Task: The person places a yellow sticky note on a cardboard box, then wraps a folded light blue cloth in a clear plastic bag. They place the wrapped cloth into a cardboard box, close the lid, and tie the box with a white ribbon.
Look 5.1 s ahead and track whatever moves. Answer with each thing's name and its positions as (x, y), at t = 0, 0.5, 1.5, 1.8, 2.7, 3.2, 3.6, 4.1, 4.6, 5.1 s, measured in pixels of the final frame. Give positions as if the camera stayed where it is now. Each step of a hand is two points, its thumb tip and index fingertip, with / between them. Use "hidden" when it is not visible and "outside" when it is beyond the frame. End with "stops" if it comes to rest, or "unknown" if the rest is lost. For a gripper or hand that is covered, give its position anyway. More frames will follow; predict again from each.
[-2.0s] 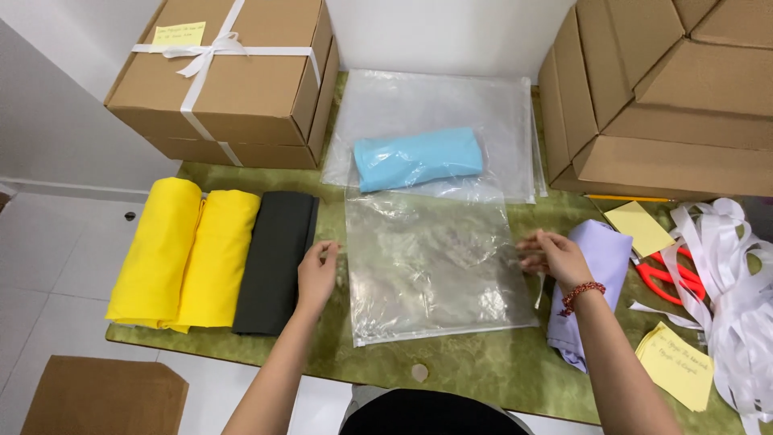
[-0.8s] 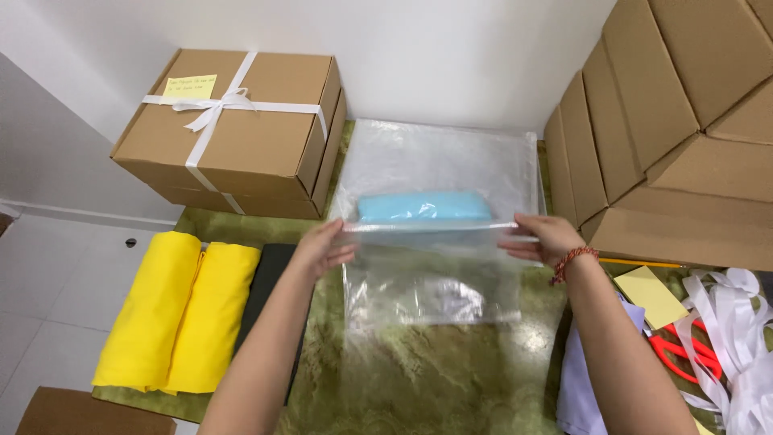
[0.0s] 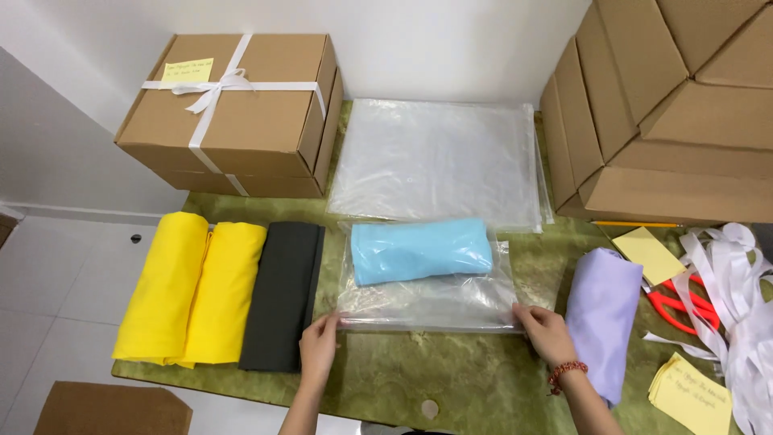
light blue cloth in clear plastic bag: (422, 260) (424, 276) (430, 286) (429, 284) (428, 297) (427, 306) (426, 307) (430, 306) (436, 302) (442, 295)
left hand: (336, 313)/(348, 319) (339, 327)/(336, 332) (362, 247)/(353, 253) (381, 246)/(366, 255) (375, 249)/(363, 256) (368, 254)/(358, 259) (346, 262)/(347, 272) (349, 275)/(349, 279) (422, 283)/(422, 269) (440, 288)/(434, 266)
right hand: (515, 305)/(523, 332) (506, 329)/(510, 331) (497, 249)/(508, 254) (486, 251)/(492, 256) (488, 257)/(496, 263) (495, 261)/(503, 264) (501, 289)/(506, 302) (513, 291)/(511, 293) (471, 278)/(478, 263) (455, 272)/(462, 259)

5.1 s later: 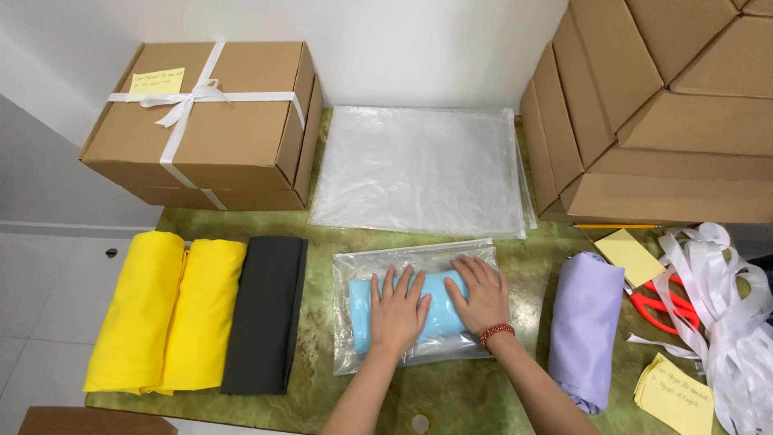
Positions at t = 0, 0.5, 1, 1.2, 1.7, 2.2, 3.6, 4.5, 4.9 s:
plain cardboard box with hinged lid: hidden hidden hidden hidden hidden hidden hidden (450, 143) (446, 190)
left hand: (429, 295)/(423, 273) (402, 293)/(394, 273) (420, 312)/(417, 285) (417, 329)/(408, 295) (456, 274)/(445, 228) outside unknown
right hand: (444, 278)/(451, 265) (469, 274)/(475, 258) (413, 299)/(412, 278) (424, 305)/(422, 279) (475, 247)/(487, 210) outside unknown

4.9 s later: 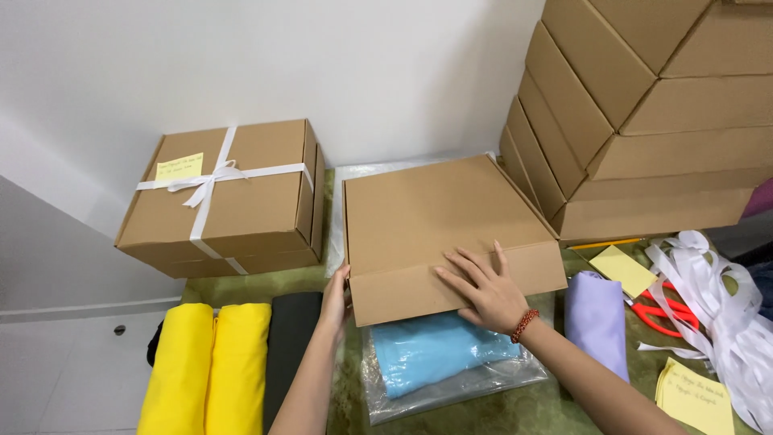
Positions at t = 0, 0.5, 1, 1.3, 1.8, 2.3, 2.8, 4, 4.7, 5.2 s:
light blue cloth in clear plastic bag: (444, 352) (444, 352) (444, 352) (444, 352) (444, 352) (443, 350) (432, 362) (460, 429) (442, 423) (418, 385)
plain cardboard box with hinged lid: (447, 232) (444, 235) (406, 199) (409, 206) (417, 212) (410, 236) (399, 242) (402, 290) stops
left hand: (351, 263)/(349, 259) (350, 272)/(349, 273) (325, 295)/(328, 287) (326, 292)/(327, 285) (325, 287)/(319, 274) (326, 286)/(318, 272) (327, 292)/(317, 281) (384, 402)/(377, 404) (380, 415)/(348, 393) (340, 373)/(338, 361)
right hand: (460, 311)/(438, 271) (455, 217)/(437, 208) (444, 109)/(401, 51) (443, 153)/(443, 116) (523, 324)/(539, 306) (479, 334)/(508, 324) (476, 358)/(489, 338) (513, 393)/(519, 385) (496, 383)/(508, 386) (500, 343)/(502, 336)

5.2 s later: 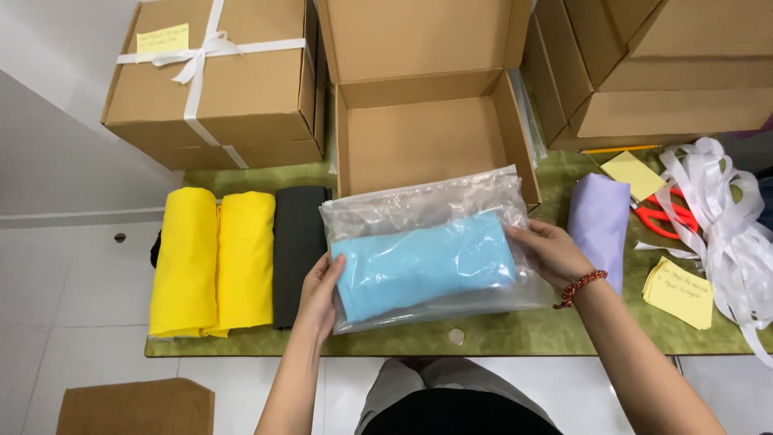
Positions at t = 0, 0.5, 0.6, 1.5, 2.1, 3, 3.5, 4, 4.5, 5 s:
light blue cloth in clear plastic bag: (424, 262) (436, 179) (435, 166) (434, 141) (432, 144) hidden hidden hidden hidden hidden
plain cardboard box with hinged lid: (425, 115) (425, 115) (425, 115) outside (452, 18) (429, 157) (415, 156) (432, 106) outside outside
left hand: (347, 252)/(344, 245) (365, 165)/(362, 168) (365, 154)/(363, 159) (381, 145)/(359, 140) (331, 148)/(329, 141) (304, 210)/(314, 202) (337, 214)/(331, 207) (308, 187)/(321, 179) (276, 57)/(306, 40) (285, 48)/(307, 34)
right hand: (506, 232)/(507, 227) (522, 158)/(529, 139) (514, 148)/(517, 135) (504, 14)/(521, 0) (544, 61)/(549, 63) (553, 197)/(549, 179) (529, 230)/(525, 210) (534, 204)/(546, 163) (576, 77)/(581, 51) (602, 47)/(585, 34)

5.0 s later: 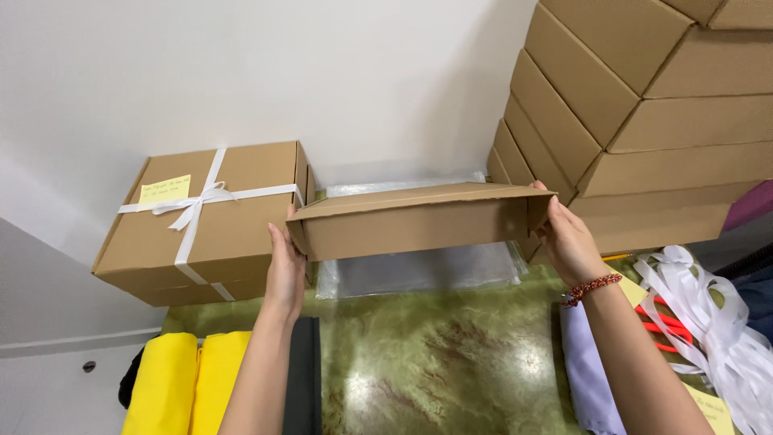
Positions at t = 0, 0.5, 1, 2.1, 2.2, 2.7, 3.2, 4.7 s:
plain cardboard box with hinged lid: (419, 220) (421, 216) (417, 215) (416, 270) (421, 278) (438, 352) (440, 357) (449, 350)
left hand: (269, 222)/(291, 200) (296, 220)/(294, 203) (327, 241)/(298, 215) (317, 313)/(323, 320) (310, 323)/(322, 329) (348, 382)/(331, 377) (443, 400)/(436, 372) (685, 324)/(692, 319)
right hand: (553, 198)/(537, 184) (551, 201)/(542, 181) (508, 223)/(540, 186) (510, 298)/(515, 299) (517, 317)/(522, 315) (561, 403)/(561, 394) (583, 406)/(581, 388) (750, 298)/(737, 284)

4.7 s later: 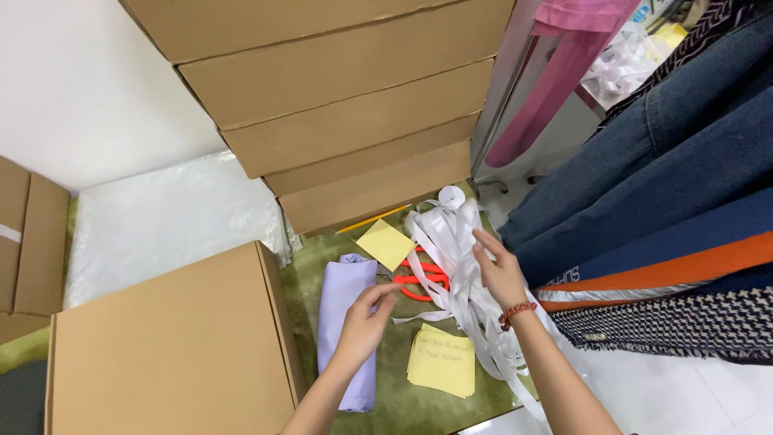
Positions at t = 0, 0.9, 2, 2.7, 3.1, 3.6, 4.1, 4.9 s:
long white ribbon: hidden (357, 299) outside outside outside outside outside outside
left hand: (392, 296)/(404, 287) (344, 316)/(354, 299) outside outside unknown
right hand: (474, 246)/(472, 231) (398, 320)/(393, 304) outside outside outside outside outside outside

